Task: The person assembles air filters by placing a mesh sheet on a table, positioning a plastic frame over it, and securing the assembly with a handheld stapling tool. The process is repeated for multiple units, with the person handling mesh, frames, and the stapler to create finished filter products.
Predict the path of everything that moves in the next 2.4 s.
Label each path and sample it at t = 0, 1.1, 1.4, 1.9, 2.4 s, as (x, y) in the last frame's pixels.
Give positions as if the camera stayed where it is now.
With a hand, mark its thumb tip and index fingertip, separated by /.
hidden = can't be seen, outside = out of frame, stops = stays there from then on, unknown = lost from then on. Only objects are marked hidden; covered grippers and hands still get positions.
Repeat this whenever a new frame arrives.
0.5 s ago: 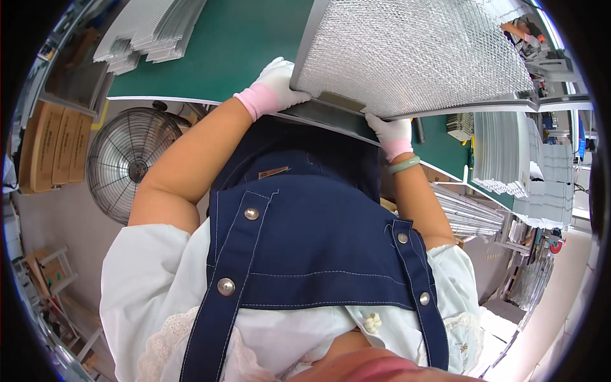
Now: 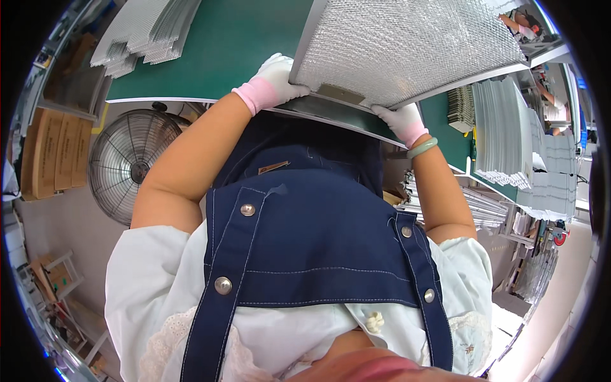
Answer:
silver mesh filter with metal frame: (399, 40) (395, 24) (403, 28) (404, 88) (393, 93)
left hand: (308, 88)/(306, 75) outside outside (354, 14)/(360, 4) outside
right hand: (373, 108)/(378, 93) (485, 17)/(512, 12) (466, 11)/outside (466, 52)/(462, 26) (457, 51)/(452, 34)

